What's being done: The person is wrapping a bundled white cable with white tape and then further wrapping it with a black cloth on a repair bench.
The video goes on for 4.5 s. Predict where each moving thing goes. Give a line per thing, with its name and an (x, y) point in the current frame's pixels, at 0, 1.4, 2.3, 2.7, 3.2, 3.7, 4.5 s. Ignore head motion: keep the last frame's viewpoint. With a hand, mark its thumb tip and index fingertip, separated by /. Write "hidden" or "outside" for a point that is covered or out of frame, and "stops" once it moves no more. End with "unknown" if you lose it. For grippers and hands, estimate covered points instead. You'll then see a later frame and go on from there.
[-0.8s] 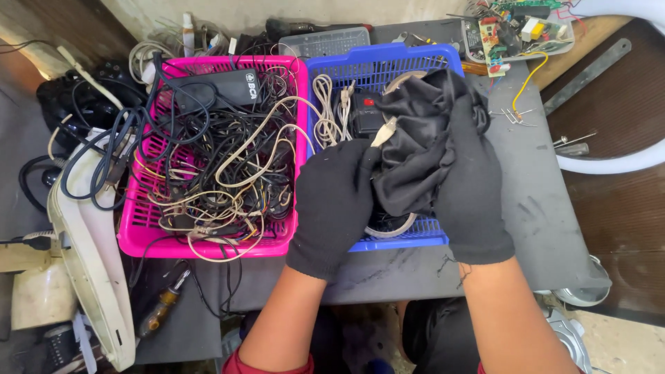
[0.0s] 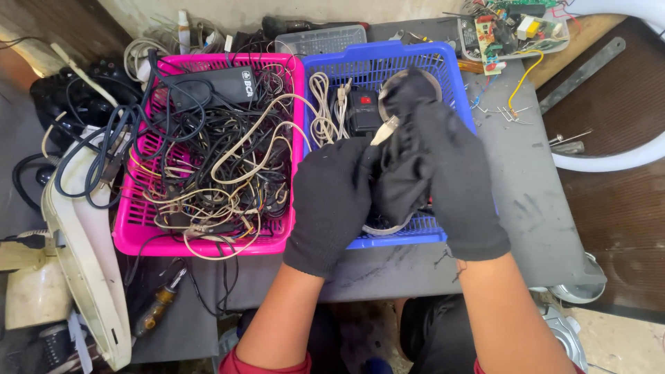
black satin cloth: (408, 140) (397, 131) (439, 108) (384, 132) (416, 126) (417, 125) (444, 119)
white USB cable: (294, 112) (294, 114) (291, 116) (295, 116) (296, 119) (291, 118) (310, 122)
left hand: (377, 148)/(374, 148) (384, 150)/(379, 148) (371, 154)/(361, 157) (357, 147)/(353, 156) (373, 145)/(367, 139) (352, 148)/(357, 166) (389, 156)/(393, 145)
right hand: (371, 132)/(393, 93) (386, 129)/(390, 138) (427, 142)/(405, 126) (389, 140)/(383, 107) (368, 157)/(369, 114) (413, 124)/(411, 96) (384, 113)/(397, 91)

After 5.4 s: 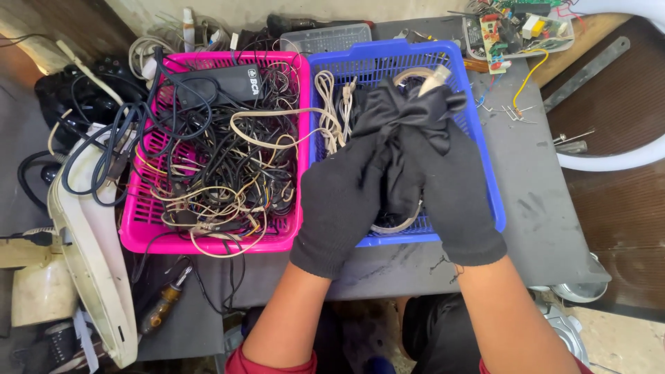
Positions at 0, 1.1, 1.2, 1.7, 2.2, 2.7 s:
black satin cloth: (405, 123) (473, 112) (468, 117) (451, 119) (423, 124) (466, 117)
white USB cable: (306, 118) (341, 111) (333, 124) (337, 189) (285, 169) (281, 187)
left hand: (384, 154)/(380, 141) (315, 120)/(310, 106) (289, 115)/(237, 83) (246, 122)/(254, 101) (381, 147)/(383, 112) (377, 147)/(378, 145)
right hand: (429, 102)/(431, 80) (502, 96)/(486, 74) (495, 101)/(472, 82) (459, 142)/(467, 87) (442, 108)/(413, 104) (505, 103)/(489, 96)

